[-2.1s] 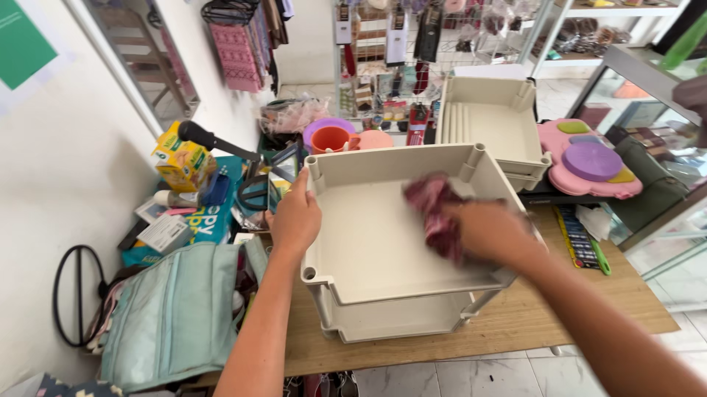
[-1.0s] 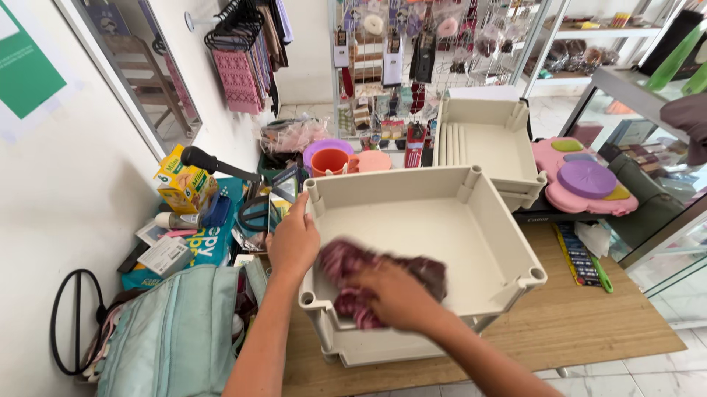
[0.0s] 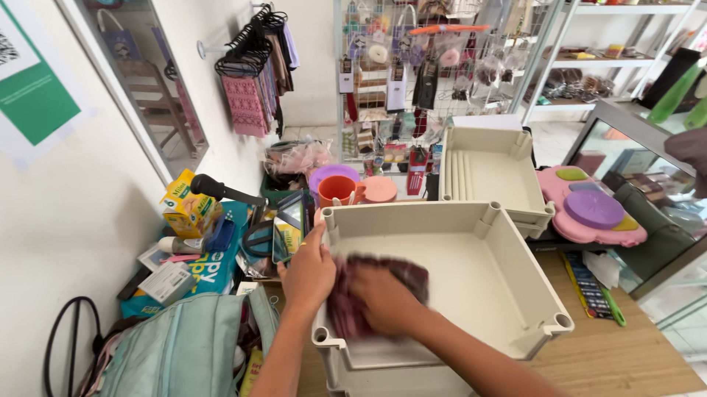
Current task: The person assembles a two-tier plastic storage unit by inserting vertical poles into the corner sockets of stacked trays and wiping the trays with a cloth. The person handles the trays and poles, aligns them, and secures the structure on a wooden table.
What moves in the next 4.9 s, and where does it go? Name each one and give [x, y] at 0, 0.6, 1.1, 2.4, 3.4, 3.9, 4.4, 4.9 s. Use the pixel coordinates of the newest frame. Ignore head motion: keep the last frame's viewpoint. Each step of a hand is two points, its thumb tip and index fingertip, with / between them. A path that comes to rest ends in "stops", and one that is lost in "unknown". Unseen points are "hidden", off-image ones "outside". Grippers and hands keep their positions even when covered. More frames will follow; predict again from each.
maroon plaid cloth: [370, 289] [379, 257] [372, 259] [354, 269] [395, 345] [376, 296] [442, 259] [465, 309]
left hand: [323, 248]/[322, 224] [324, 246]/[323, 224] [325, 245]/[317, 228] [321, 249]/[317, 234] [327, 249]/[307, 214] [320, 247]/[315, 225] [321, 250]/[316, 224] [327, 249]/[322, 230]
right hand: [361, 303]/[349, 295] [350, 272]/[350, 252] [381, 254]/[369, 235] [343, 277]/[335, 263] [395, 368]/[383, 350] [347, 324]/[342, 292] [420, 266]/[429, 237] [444, 319]/[481, 282]

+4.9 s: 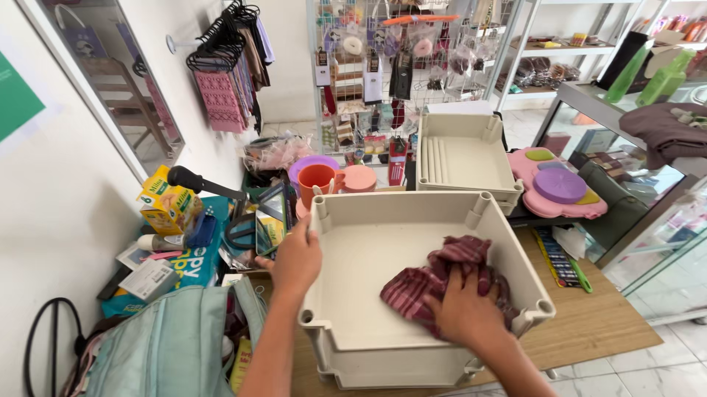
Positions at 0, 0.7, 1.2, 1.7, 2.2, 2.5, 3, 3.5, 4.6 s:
maroon plaid cloth: [444, 287] [359, 292] [410, 240] [350, 264] [358, 256] [365, 296] [572, 176] [453, 193] [493, 321]
cream two-tier plastic rack: [411, 276] [411, 277] [405, 269] [408, 260] [410, 262] [407, 262] [397, 258] [381, 270] [398, 256]
left hand: [311, 234]/[306, 217] [314, 234]/[305, 211] [306, 232]/[296, 207] [302, 229]/[295, 212] [304, 232]/[297, 214] [303, 231]/[296, 213] [334, 218]/[299, 194] [447, 250]/[433, 229] [548, 243]/[522, 224]
right hand: [425, 297]/[459, 261] [362, 306]/[333, 293] [408, 237]/[413, 220] [337, 267]/[325, 259] [331, 260]/[330, 227] [349, 327]/[351, 315] [568, 160]/[559, 163] [467, 200]/[456, 182] [480, 323]/[478, 309]

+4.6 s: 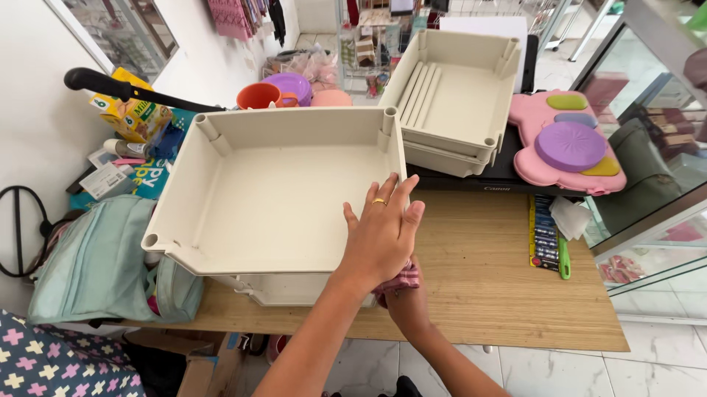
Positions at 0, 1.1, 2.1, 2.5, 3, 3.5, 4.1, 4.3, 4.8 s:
maroon plaid cloth: [400, 280] [409, 274] [479, 236] [359, 133] [232, 216] [260, 214] [330, 183] [286, 209] [180, 119]
cream two-tier plastic rack: [287, 198] [291, 200] [290, 209] [290, 209] [286, 204] [281, 212] [278, 206] [281, 206] [310, 197]
left hand: [419, 208]/[413, 181] [418, 209]/[418, 182] [372, 196]/[348, 157] [152, 174]/[144, 164] [167, 197]/[169, 178] [165, 204]/[169, 178] [166, 203]/[167, 174] [170, 201]/[172, 174] [201, 164]/[197, 146]
right hand: [383, 280]/[390, 266] [397, 273]/[395, 258] [476, 233]/[485, 222] [365, 150]/[366, 123] [177, 230]/[185, 199] [228, 215]/[235, 183] [310, 168]/[329, 150] [271, 205]/[271, 179] [171, 122]/[166, 104]

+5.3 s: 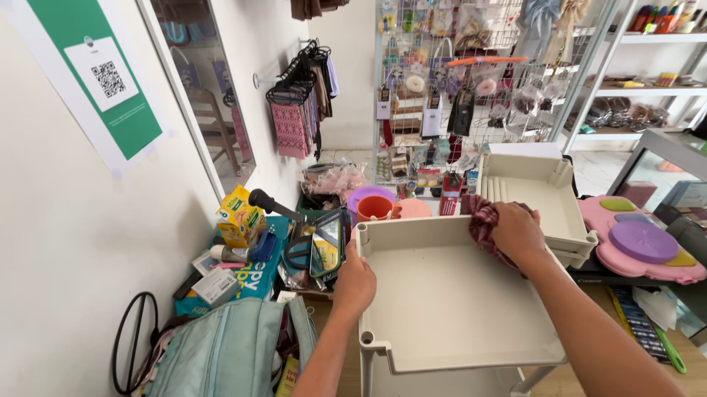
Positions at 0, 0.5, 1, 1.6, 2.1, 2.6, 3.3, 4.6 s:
maroon plaid cloth: [486, 226] [380, 241] [502, 235] [524, 276] [493, 232] [394, 237] [433, 342] [574, 358]
cream two-tier plastic rack: [457, 300] [458, 300] [455, 307] [446, 307] [455, 305] [459, 307] [445, 311] [456, 297]
left hand: [362, 261]/[353, 242] [358, 265]/[351, 247] [359, 267]/[350, 239] [357, 268]/[350, 239] [357, 266]/[352, 241] [357, 265]/[342, 244] [353, 270]/[344, 247] [590, 208]/[564, 196]
right hand: [495, 222]/[490, 213] [382, 238]/[366, 223] [514, 230]/[505, 219] [559, 298]/[559, 262] [505, 222]/[501, 215] [366, 251]/[359, 222] [437, 380]/[425, 352] [606, 335]/[604, 332]

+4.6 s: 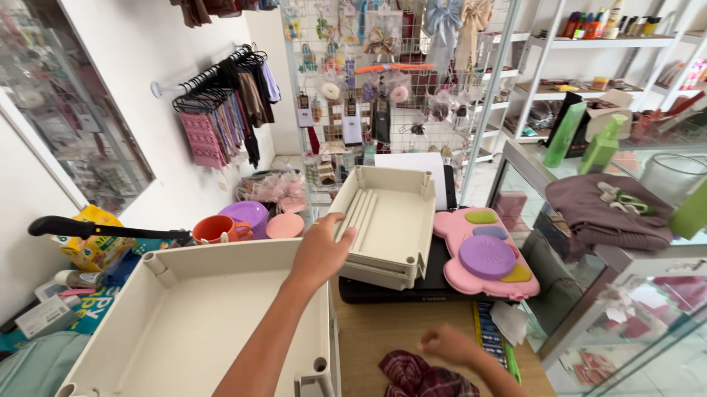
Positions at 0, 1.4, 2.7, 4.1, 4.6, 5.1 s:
maroon plaid cloth: [422, 377] [422, 377] [424, 391] [465, 337] [473, 346] [436, 371]
cream plastic pole: hidden [386, 192] [383, 384] [445, 380] [443, 391] [443, 355]
left hand: [351, 228]/[341, 214] [318, 232]/[311, 218] [384, 377]/[381, 376] outside outside [399, 362]/[399, 371]
right hand: [421, 350]/[426, 346] [379, 222]/[373, 213] outside/[411, 363] [471, 326]/[468, 320] [474, 334]/[474, 329] [427, 364]/[425, 360]

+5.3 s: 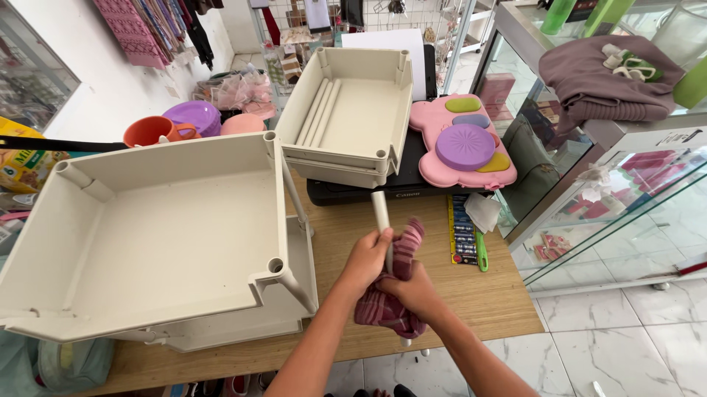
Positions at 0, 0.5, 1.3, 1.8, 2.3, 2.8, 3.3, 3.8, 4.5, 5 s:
maroon plaid cloth: [395, 289] [416, 313] [460, 244] [415, 282] [421, 308] [440, 240] [469, 237] [460, 251] [454, 257] [430, 262]
cream plastic pole: [392, 268] [369, 227] [447, 259] [411, 272] [364, 213] [429, 256] [451, 259] [435, 277] [436, 265] [430, 291]
left hand: [387, 234]/[394, 245] [366, 183]/[376, 200] [419, 300]/[408, 312] [394, 234]/[405, 244] [360, 183]/[372, 194] [425, 266]/[429, 247] [427, 285]/[424, 307] [419, 302]/[410, 314] [408, 295]/[409, 320] [399, 235]/[402, 229]
right hand: [383, 281]/[382, 275] [410, 300]/[411, 285] [457, 227]/[461, 223] [400, 280]/[402, 262] [408, 313]/[404, 273] [428, 231]/[437, 220] [492, 208]/[479, 210] [468, 225]/[466, 225] [485, 223]/[464, 224] [407, 258]/[419, 236]

